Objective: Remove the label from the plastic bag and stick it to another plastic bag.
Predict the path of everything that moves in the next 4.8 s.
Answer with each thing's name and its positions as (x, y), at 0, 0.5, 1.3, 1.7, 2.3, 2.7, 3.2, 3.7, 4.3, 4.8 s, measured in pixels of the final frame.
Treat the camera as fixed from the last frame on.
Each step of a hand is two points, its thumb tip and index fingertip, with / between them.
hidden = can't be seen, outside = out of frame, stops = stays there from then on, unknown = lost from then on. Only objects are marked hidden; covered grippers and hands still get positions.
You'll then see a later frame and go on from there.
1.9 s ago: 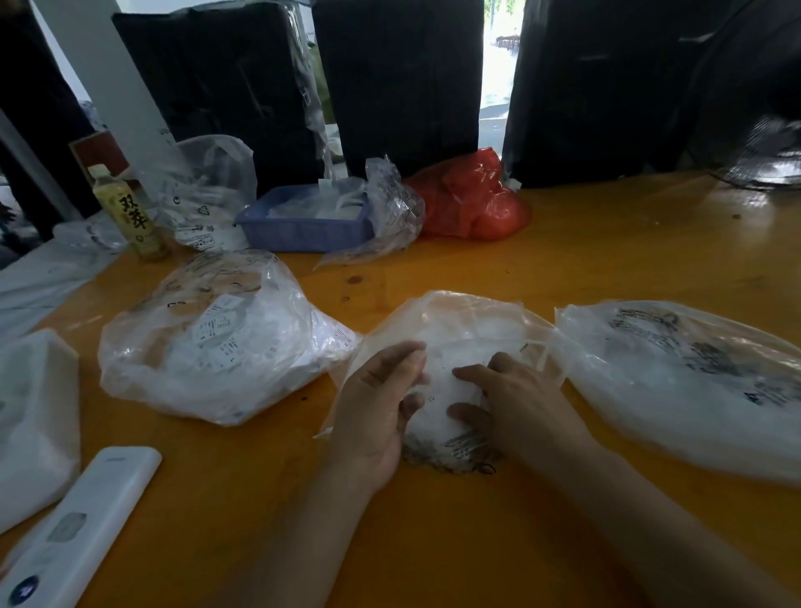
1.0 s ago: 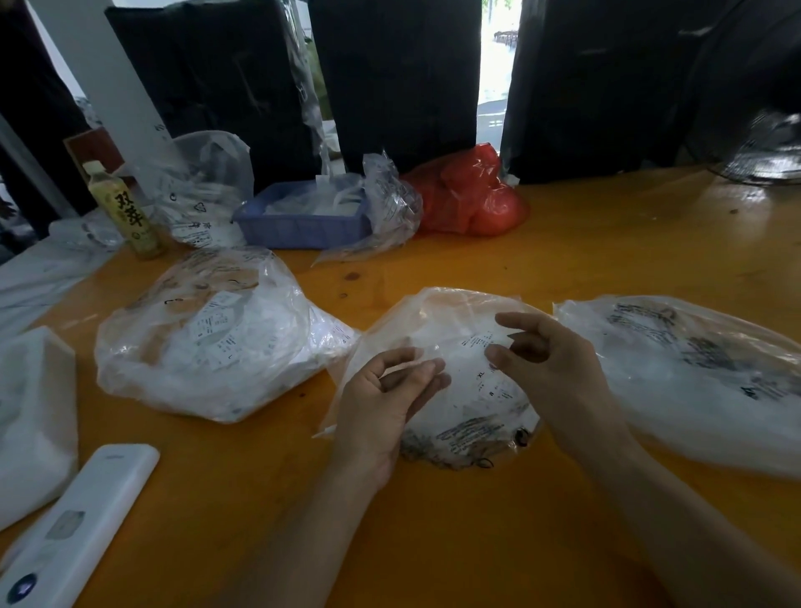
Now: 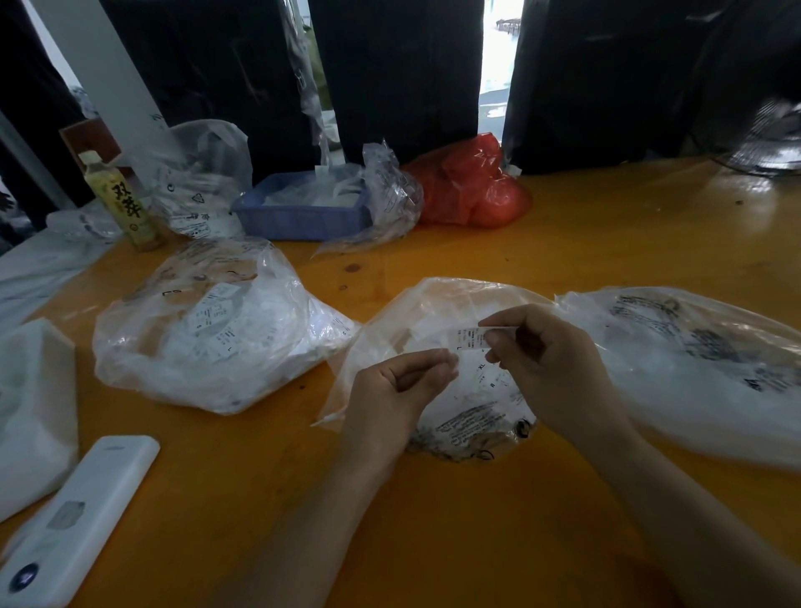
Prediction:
white printed label: (473, 338) (464, 354) (459, 369) (451, 373) (446, 359) (187, 286) (220, 298) (219, 305) stops
small clear plastic pouch: (444, 350) (453, 361) (452, 369) (449, 371) (444, 358) (183, 288) (217, 301) hidden hidden hidden
small clear plastic pouch: hidden hidden hidden hidden hidden hidden hidden (591, 304) (461, 350) (442, 355)
left hand: (453, 362)/(451, 345) (448, 364)/(447, 347) (444, 363)/(439, 346) (442, 360)/(442, 345) (444, 362)/(437, 331) (175, 316)/(177, 297) (233, 312)/(234, 315) (337, 312)/(358, 308) (440, 350)/(450, 343) (441, 342)/(446, 346)
right hand: (491, 334)/(486, 323) (487, 341)/(475, 332) (476, 356)/(462, 343) (456, 362)/(447, 353) (478, 345)/(479, 328) (644, 320)/(636, 336) (656, 345)/(640, 363) (620, 280)/(617, 286) (489, 334)/(475, 329) (460, 355)/(459, 368)

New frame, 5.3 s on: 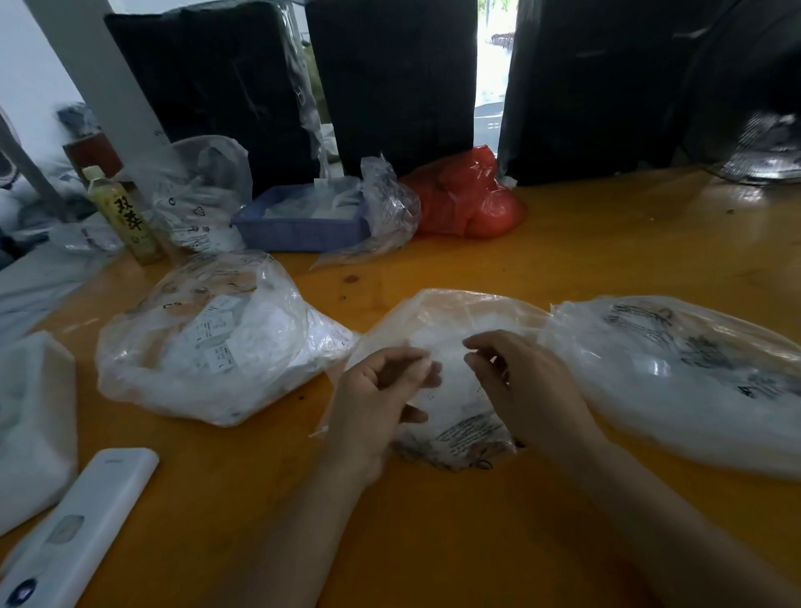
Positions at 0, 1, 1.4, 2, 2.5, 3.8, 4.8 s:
white printed label: hidden (469, 351) (488, 348) (471, 359) (468, 365) (460, 381) (461, 366)
small clear plastic pouch: (433, 361) (431, 355) (440, 358) (447, 365) (455, 371) (452, 380) (453, 367)
left hand: (425, 362)/(426, 351) (413, 353)/(419, 346) (425, 360)/(433, 350) (440, 369)/(445, 357) (449, 375)/(451, 362) (448, 377)/(445, 359) (432, 365)/(432, 351)
right hand: (468, 354)/(461, 336) (486, 343)/(490, 333) (504, 331)/(498, 332) (478, 352)/(475, 337) (482, 354)/(472, 343) (461, 369)/(459, 327) (476, 360)/(479, 336)

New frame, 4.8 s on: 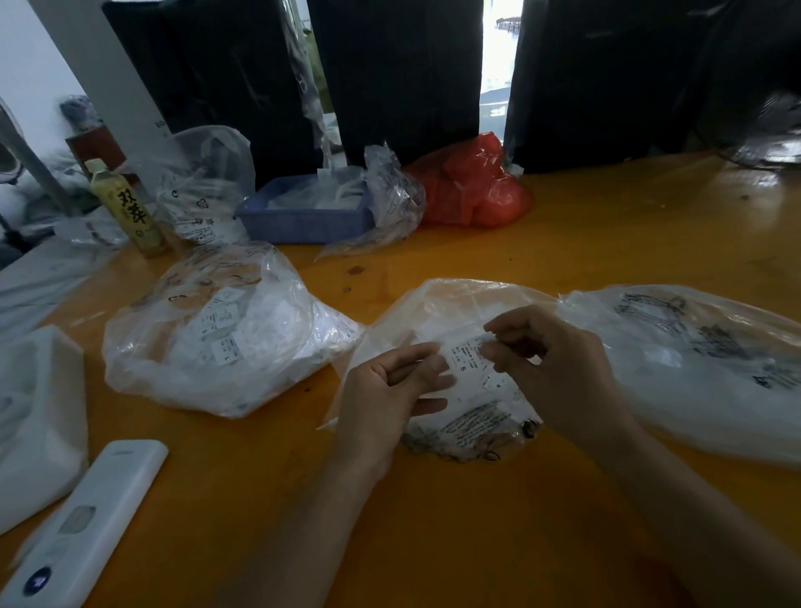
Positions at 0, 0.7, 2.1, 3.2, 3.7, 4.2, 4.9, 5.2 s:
white printed label: (468, 357) (443, 382) (225, 310) stops
small clear plastic pouch: (461, 359) (445, 378) hidden hidden hidden hidden hidden hidden
white printed label: hidden hidden hidden hidden hidden hidden (466, 365) (471, 336)
small clear plastic pouch: hidden hidden hidden (463, 346) (460, 358) (440, 359) (429, 350) (436, 348)
left hand: (439, 356)/(439, 342) (442, 355)/(444, 339) (305, 310)/(314, 294) (445, 350)/(437, 342) (439, 353)/(445, 342) (427, 357)/(424, 350) (418, 350)/(420, 338) (420, 348)/(425, 342)
right hand: (483, 351)/(487, 327) (456, 376)/(453, 364) (658, 316)/(656, 343) (494, 331)/(481, 326) (486, 340)/(482, 359) (485, 365)/(479, 351) (473, 360)/(482, 355) (487, 338)/(485, 330)

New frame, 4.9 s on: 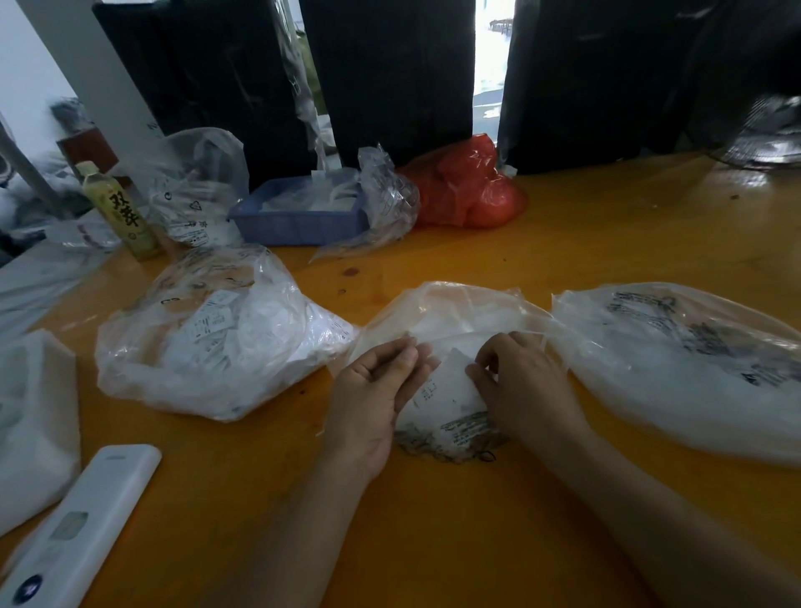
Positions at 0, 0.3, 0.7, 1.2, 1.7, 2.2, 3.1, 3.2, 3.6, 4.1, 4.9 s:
white printed label: (461, 366) (465, 337) (497, 316) (511, 336) (476, 337) (461, 365) (410, 358) (337, 306) (217, 317) (221, 305) (216, 313)
small clear plastic pouch: (423, 351) (430, 349) (441, 351) (446, 350) (447, 352) (455, 366) (408, 355) (338, 304) (215, 321) (221, 309) hidden
left hand: (412, 351)/(414, 339) (414, 349)/(419, 343) (423, 356)/(430, 344) (429, 356)/(436, 346) (433, 358)/(441, 346) (439, 361)/(445, 348) (405, 348)/(404, 317) (319, 313)/(319, 289) (197, 344)/(199, 334) (222, 323)/(229, 300) (444, 359)/(462, 350)
right hand: (467, 361)/(476, 356) (481, 339)/(479, 330) (497, 329)/(513, 289) (501, 331)/(509, 337) (490, 337)/(485, 318) (480, 352)/(462, 333) (490, 336)/(491, 317) (529, 308)/(527, 298) (638, 350)/(627, 365) (628, 349)/(626, 361) (575, 281)/(576, 283)

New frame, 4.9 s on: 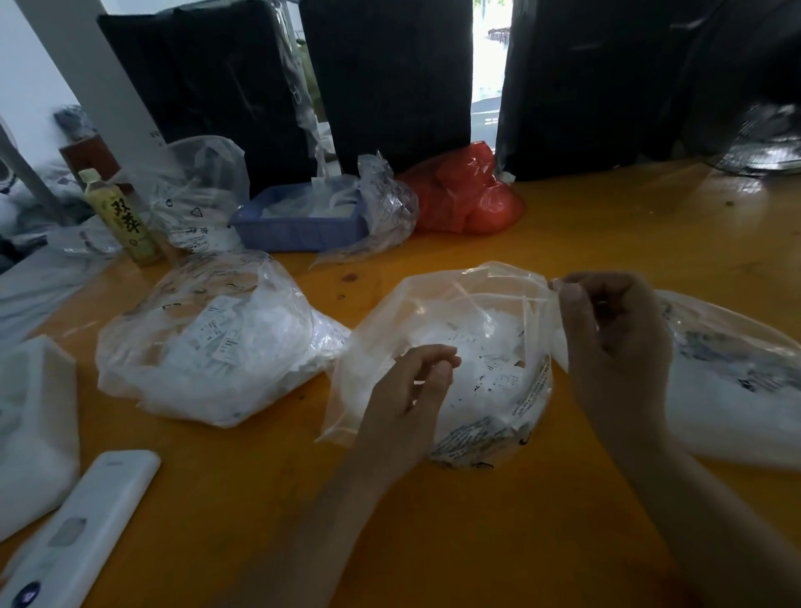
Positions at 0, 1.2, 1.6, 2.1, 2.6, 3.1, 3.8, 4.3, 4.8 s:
white printed label: hidden hidden hidden hidden (461, 367) (479, 328) (469, 339) (455, 355) (453, 365)
small clear plastic pouch: (532, 286) (445, 373) (440, 366) (408, 373) (422, 361) (427, 368) (434, 360) (435, 363) (446, 371)
left hand: (442, 363)/(460, 355) (434, 355)/(439, 352) (431, 356)/(434, 353) (407, 347)/(411, 346) (420, 355)/(415, 349) (428, 361)/(413, 342) (446, 371)/(444, 356) (452, 381)/(449, 366) (451, 384)/(440, 361)
right hand: (570, 287)/(572, 289) (462, 361)/(462, 376) (452, 370)/(454, 384) (461, 380)/(466, 348) (481, 354)/(482, 359) (494, 332)/(501, 314) (487, 340)/(489, 327) (475, 352)/(475, 342) (473, 359)/(469, 347)

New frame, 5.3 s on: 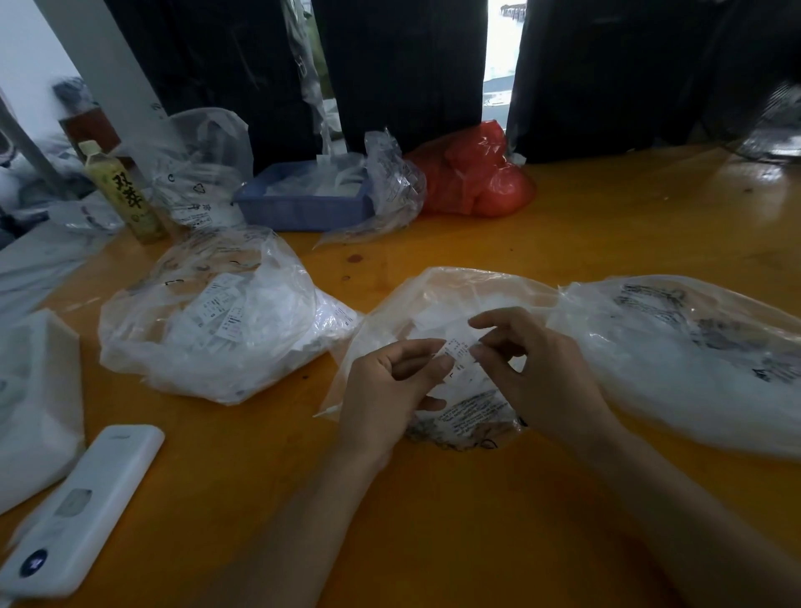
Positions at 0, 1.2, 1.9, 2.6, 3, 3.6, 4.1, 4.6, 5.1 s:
white printed label: (457, 356) (221, 301) stops
small clear plastic pouch: (453, 357) (219, 305) hidden hidden hidden hidden hidden hidden hidden
white printed label: hidden hidden hidden hidden hidden hidden (479, 341) (464, 325) (509, 301)
small clear plastic pouch: hidden hidden (562, 300) (461, 345) (444, 346) (426, 339) (424, 333) (431, 333) (447, 336)
left hand: (449, 357)/(442, 339) (207, 323)/(196, 303) (360, 306)/(370, 294) (443, 333)/(457, 329) (448, 334)/(451, 330) (419, 334)/(419, 326) (412, 336)/(416, 327) (421, 336)/(425, 331) (434, 342)/(444, 336)
right hand: (477, 349)/(470, 322) (660, 348)/(661, 365) (577, 280)/(586, 282) (473, 335)/(474, 317) (469, 344)/(466, 355) (472, 360)/(483, 352) (498, 332)/(498, 337) (491, 334)/(485, 301) (493, 320)/(491, 324)

